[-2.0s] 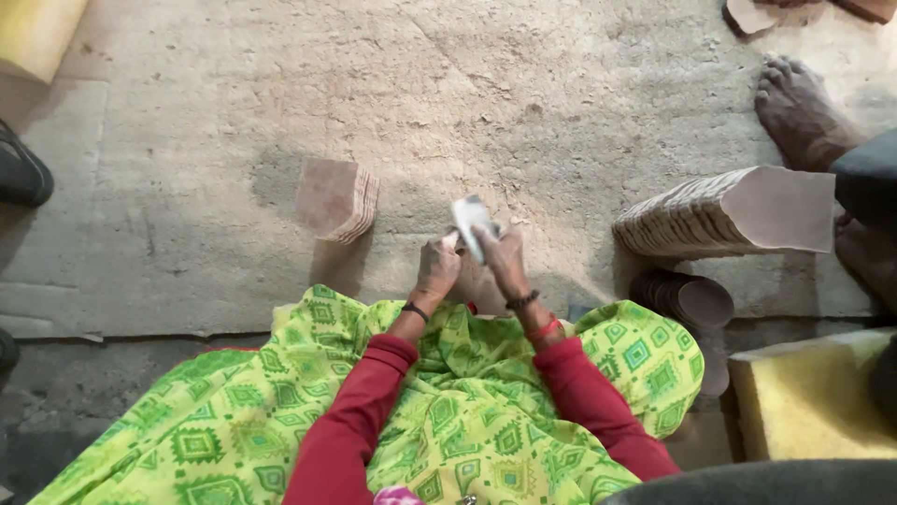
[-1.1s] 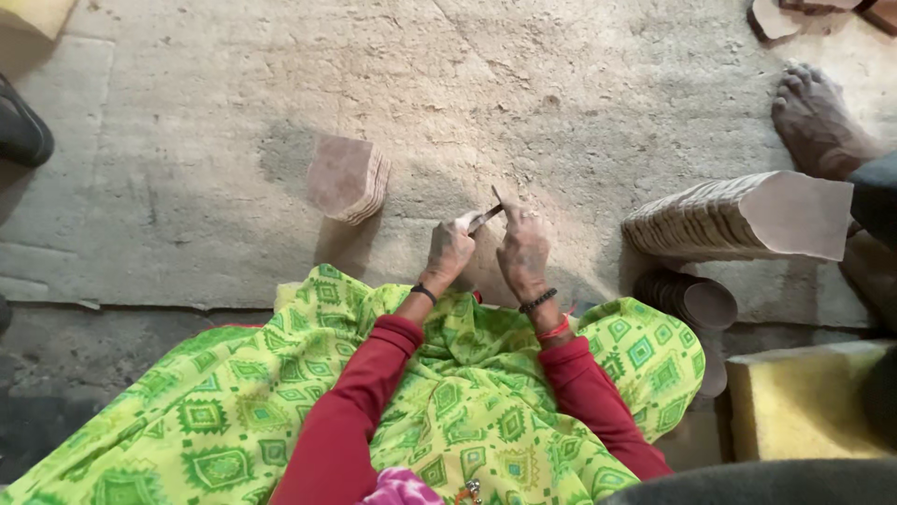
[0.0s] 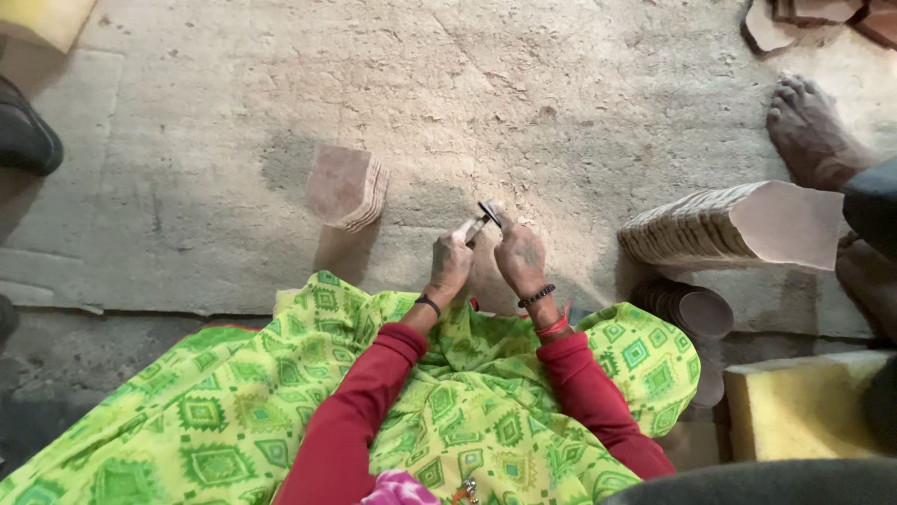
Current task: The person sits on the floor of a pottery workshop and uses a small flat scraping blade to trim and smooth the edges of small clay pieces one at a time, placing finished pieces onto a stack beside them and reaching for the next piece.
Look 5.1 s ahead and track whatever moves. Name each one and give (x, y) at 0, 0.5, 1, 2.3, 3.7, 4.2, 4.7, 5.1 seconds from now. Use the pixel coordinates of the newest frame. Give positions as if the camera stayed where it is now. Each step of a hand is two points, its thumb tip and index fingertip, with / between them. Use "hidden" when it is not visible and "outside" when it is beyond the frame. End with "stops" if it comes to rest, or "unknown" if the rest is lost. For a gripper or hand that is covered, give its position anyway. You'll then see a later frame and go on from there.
flat metal scraping blade: (491, 215) (496, 210) (490, 220) (491, 225) (487, 213) (498, 208) (488, 219) (516, 198)
flat pointed clay tile: (476, 229) (477, 235) (475, 243) (472, 248) (475, 231) (482, 237) (473, 243) (468, 238)
left hand: (465, 236)/(475, 219) (464, 245)/(476, 227) (465, 252)/(477, 232) (467, 253)/(478, 231) (479, 233)/(478, 224) (476, 239)/(480, 226) (459, 251)/(476, 229) (448, 253)/(462, 235)
right hand: (504, 244)/(496, 221) (506, 233)/(503, 216) (504, 227)/(503, 215) (497, 231)/(496, 230) (501, 225)/(503, 202) (503, 218)/(503, 217) (503, 228)/(507, 220) (509, 213)/(506, 223)

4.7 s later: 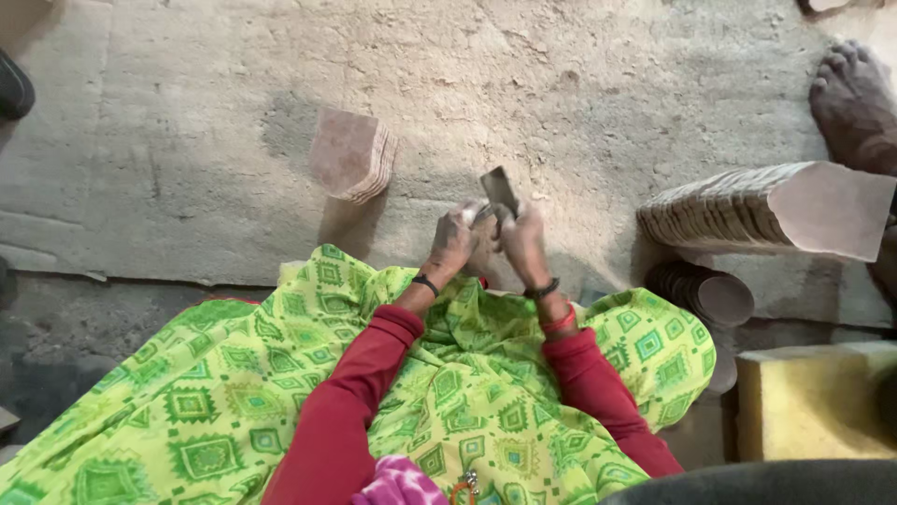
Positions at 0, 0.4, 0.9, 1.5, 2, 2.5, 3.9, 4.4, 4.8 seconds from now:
flat metal scraping blade: (499, 191) (529, 170) (500, 174) (472, 197) (484, 182) (488, 190) (475, 196) (469, 200) (481, 190)
flat pointed clay tile: (482, 216) (477, 210) (476, 210) (467, 212) (474, 206) (467, 200) (465, 199) (468, 209) (467, 207)
left hand: (467, 223)/(486, 201) (456, 225)/(471, 207) (449, 223)/(466, 205) (470, 212)/(466, 208) (470, 213)/(473, 202) stops
right hand: (514, 200)/(518, 192) (521, 185)/(517, 195) (509, 196)/(513, 180) (486, 222)/(486, 189) (494, 209)/(487, 181) (497, 216)/(488, 179) (500, 220)/(489, 191) (499, 223)/(487, 190) (499, 216)/(488, 180)

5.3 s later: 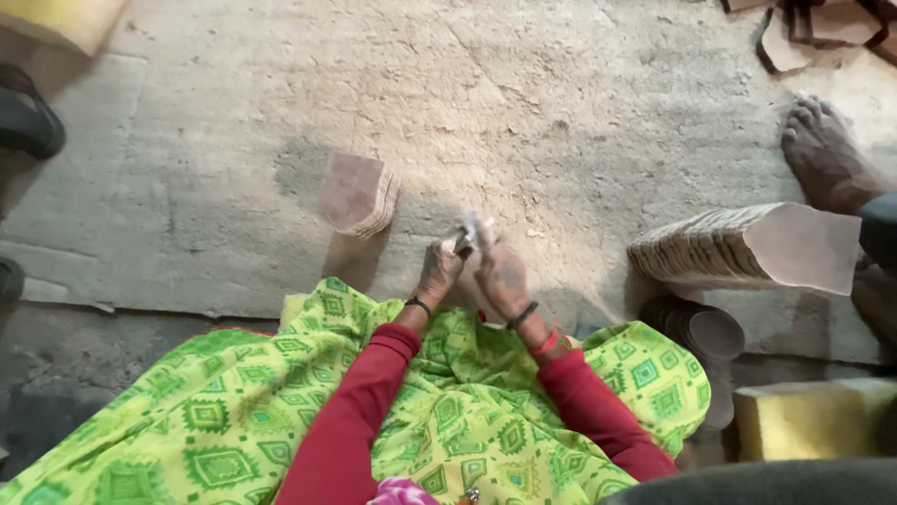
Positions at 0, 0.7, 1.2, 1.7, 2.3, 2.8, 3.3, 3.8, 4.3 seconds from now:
flat metal scraping blade: (471, 230) (485, 231) (492, 228) (500, 230) (534, 200) (471, 242) (529, 214) (510, 208) (507, 210)
flat pointed clay tile: (462, 240) (471, 244) (473, 238) (482, 232) (490, 223) (492, 222) (487, 219) (360, 167) (353, 181)
left hand: (463, 243)/(466, 231) (473, 249)/(473, 233) (468, 248)/(469, 239) (478, 244)/(479, 223) (482, 240)/(477, 221) (481, 241)/(478, 233) (479, 236)/(473, 225) (346, 180)/(316, 158) (353, 183)/(306, 169)
right hand: (491, 259)/(484, 222) (498, 258)/(493, 219) (498, 251)/(490, 219) (503, 244)/(498, 226) (536, 218)/(539, 175) (490, 242)/(490, 212) (528, 225)/(531, 233) (512, 226)/(507, 215) (506, 226)/(509, 211)

